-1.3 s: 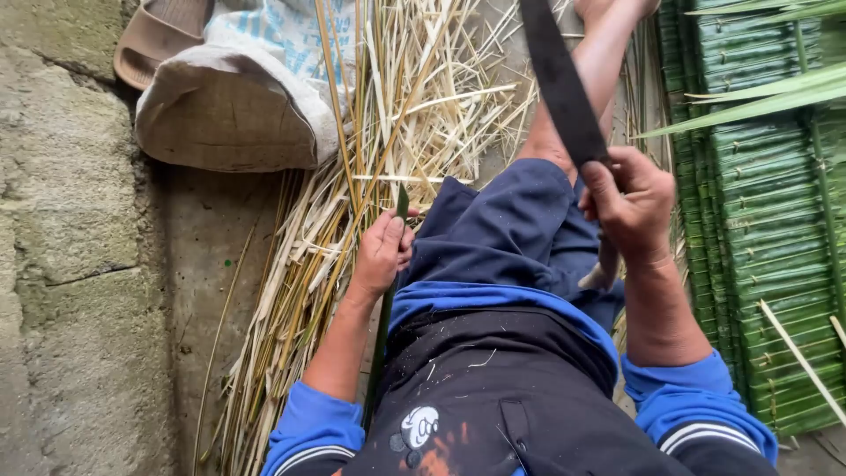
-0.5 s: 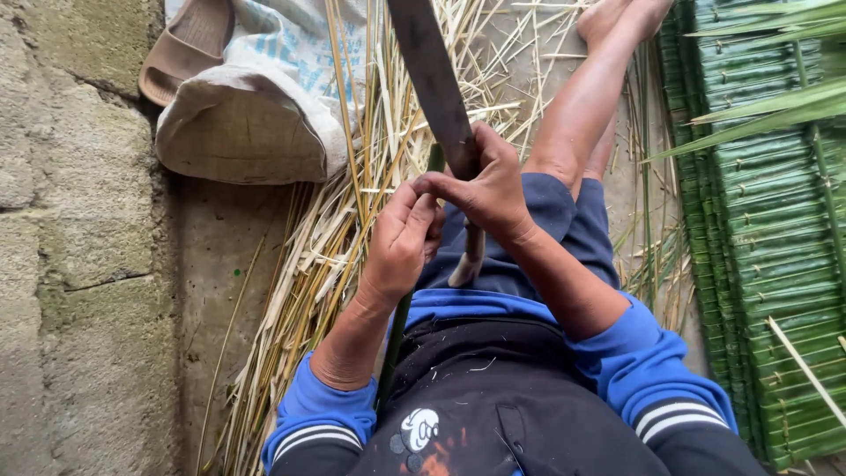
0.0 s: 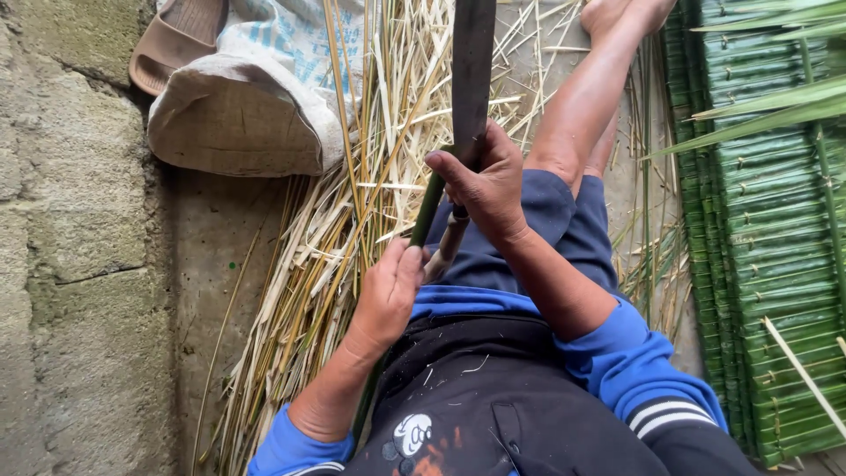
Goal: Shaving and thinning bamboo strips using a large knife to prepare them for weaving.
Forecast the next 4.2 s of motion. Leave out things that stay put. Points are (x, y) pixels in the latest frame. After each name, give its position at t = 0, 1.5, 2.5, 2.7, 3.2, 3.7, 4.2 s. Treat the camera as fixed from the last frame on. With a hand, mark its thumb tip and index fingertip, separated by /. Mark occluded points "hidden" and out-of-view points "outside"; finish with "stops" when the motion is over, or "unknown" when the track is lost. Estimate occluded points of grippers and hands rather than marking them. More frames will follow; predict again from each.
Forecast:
large knife with wooden handle: (469, 112) (470, 113) (477, 114) (481, 116) (487, 119) (486, 122) (465, 121)
green bamboo strip: (416, 241) (426, 236) (433, 232) (435, 234) stops
left hand: (414, 247)/(432, 262) (421, 246)/(438, 271) (435, 246)/(440, 260) (437, 249)/(441, 260) (440, 252)/(446, 275) stops

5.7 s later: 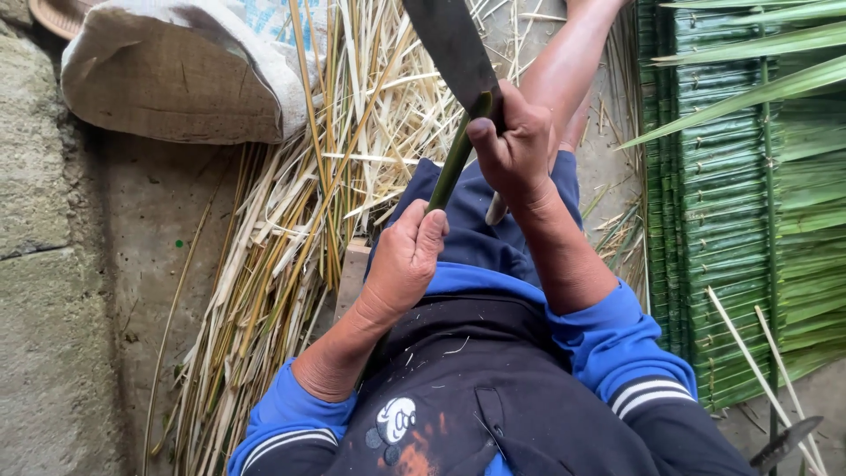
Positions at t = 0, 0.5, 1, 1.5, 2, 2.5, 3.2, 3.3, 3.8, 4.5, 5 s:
large knife with wooden handle: (471, 77) (470, 82) (512, 18) (501, 54) (517, 59) (530, 6) (521, 39) (526, 48) (565, 32) (555, 58) (521, 68)
green bamboo strip: (440, 196) (446, 191) (431, 231) (433, 210) (444, 205) (429, 211) (446, 195) (453, 192) (453, 214) (452, 205) (461, 181)
green bamboo strip: hidden hidden hidden hidden (477, 115) (481, 111) (486, 106) (492, 103) (499, 97) (510, 89) (503, 87)
left hand: (439, 216)/(441, 240) (444, 205)/(448, 232) (416, 264)/(437, 284) (434, 237)/(432, 252) (451, 224)/(439, 242) (408, 257)/(416, 281) (444, 216)/(442, 241) (451, 211)/(451, 240) (432, 246)/(453, 264) (450, 227)/(443, 248) (462, 199)/(453, 225)
right hand: (473, 120)/(480, 124) (493, 109)/(480, 148) (529, 50)/(516, 88) (539, 66)/(499, 111) (555, 82)/(500, 127) (542, 25)/(532, 73) (534, 80)/(526, 113) (544, 89)/(523, 121) (587, 50)/(552, 112) (595, 67)/(543, 114) (543, 95)/(512, 142)

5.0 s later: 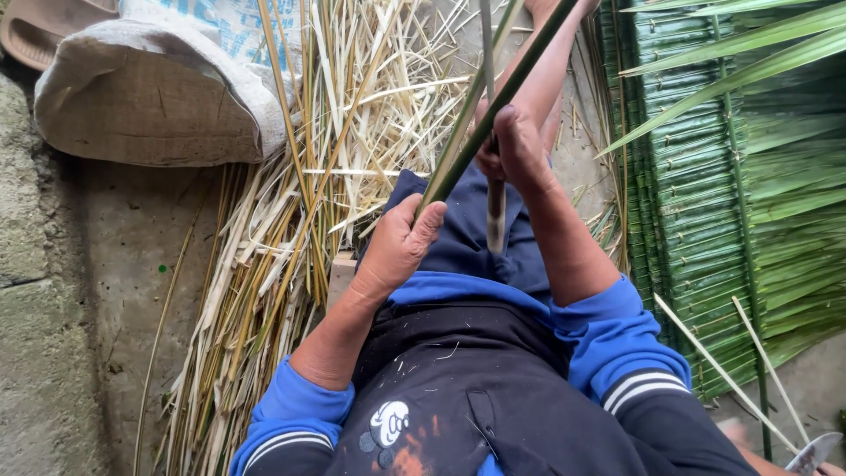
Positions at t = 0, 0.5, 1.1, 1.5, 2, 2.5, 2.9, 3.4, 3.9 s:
large knife with wooden handle: (489, 77) (537, 27) (513, 38) (488, 66) (484, 92) (528, 26) (491, 65) (498, 76) (456, 118)
green bamboo strip: (439, 188) (433, 217) (430, 206) (433, 198) (440, 202) (431, 204) (430, 191) (428, 184) (428, 171)
green bamboo strip: (473, 95) hidden hidden hidden (498, 74) hidden hidden hidden hidden
left hand: (441, 205)/(434, 230) (406, 256)/(430, 266) (421, 236)/(422, 248) (427, 223)/(429, 228) (441, 227)/(445, 223) (416, 243)/(413, 262) (413, 228)/(417, 251) (411, 211)/(420, 241) (416, 194)/(423, 227)
right hand: (511, 101)/(486, 147) (557, 49)/(539, 100) (512, 85)/(517, 103) (482, 126)/(488, 115) (508, 108)/(497, 167) (515, 63)/(523, 84) (482, 111)/(486, 110) (511, 109)/(512, 135) (483, 164)/(487, 196)

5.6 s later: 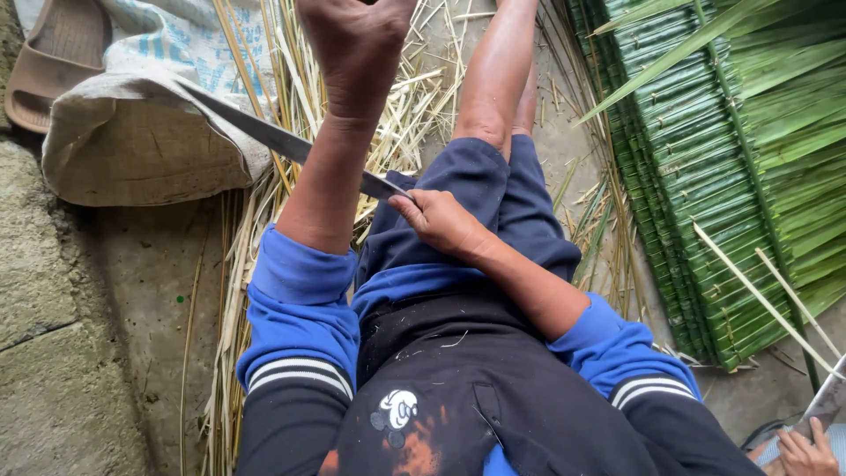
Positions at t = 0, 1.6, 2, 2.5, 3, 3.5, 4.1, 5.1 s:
large knife with wooden handle: (364, 181) (411, 135) (406, 146) (375, 170) (369, 176) (408, 140) (436, 119) (331, 121)
green bamboo strip: hidden hidden (265, 179) (158, 120) (84, 138) (306, 159) (322, 213) (360, 233)
right hand: (397, 200)/(411, 215) (438, 170)/(443, 192) (429, 183)/(438, 196) (412, 203)/(424, 209) (408, 203)/(419, 211) (436, 177)/(441, 188) (452, 148)/(454, 169) (361, 147)/(364, 170)

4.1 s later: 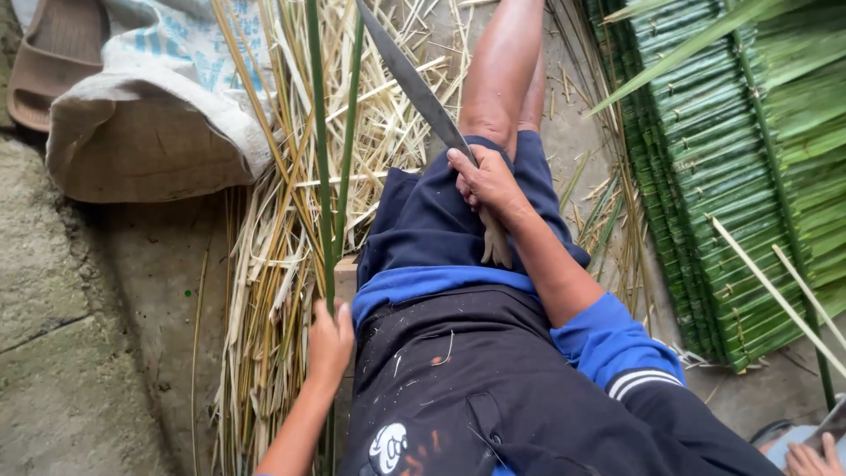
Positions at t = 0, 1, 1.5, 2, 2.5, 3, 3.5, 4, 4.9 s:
large knife with wooden handle: (439, 119) (333, 122) (449, 85) (407, 114) (381, 121) (370, 127) (376, 127) (376, 122) (366, 121)
green bamboo strip: (325, 212) (361, 234) (355, 263) (354, 271) (354, 273) (348, 277) (356, 271) stops
left hand: (343, 309)/(341, 306) (377, 253)/(344, 211) (349, 213)/(371, 217) (350, 229)/(371, 246) (350, 242)/(369, 262) (345, 248)/(363, 267) (349, 249)/(369, 270) (350, 254)/(364, 275) (353, 255)/(368, 275)
right hand: (454, 149)/(457, 170) (362, 148)/(366, 170) (437, 122)/(435, 135) (388, 151)/(415, 153) (335, 172)/(377, 144) (324, 181)/(364, 156) (338, 168)/(369, 157) (353, 171)/(369, 152) (359, 168)/(366, 152)

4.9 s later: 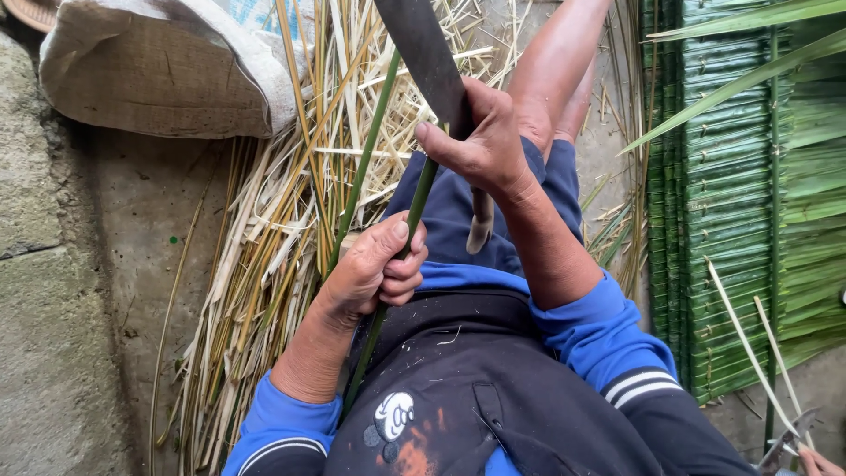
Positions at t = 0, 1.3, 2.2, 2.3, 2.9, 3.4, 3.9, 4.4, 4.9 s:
large knife with wooden handle: (442, 85) (433, 94) (448, 38) (461, 44) (443, 68) (434, 81) (485, 56) (455, 57) (474, 58)
green bamboo strip: (407, 238) (406, 239) (398, 219) (407, 217) (420, 183) (431, 156) (429, 213) (422, 184) (433, 176)
left hand: (404, 223)/(414, 246) (406, 204)/(419, 228) (388, 232)/(400, 248) (398, 230)/(408, 247) (411, 194)/(422, 209) (423, 165)/(438, 178) (417, 212)/(437, 222) (415, 202)/(430, 206) (427, 189)/(441, 188)
right hand: (423, 134)/(435, 118) (424, 128)/(438, 145) (465, 46)/(465, 84) (481, 39)/(476, 90) (468, 80)/(467, 122) (450, 101)/(462, 138) (500, 63)/(501, 117) (461, 84)/(474, 108) (462, 91)/(482, 105)

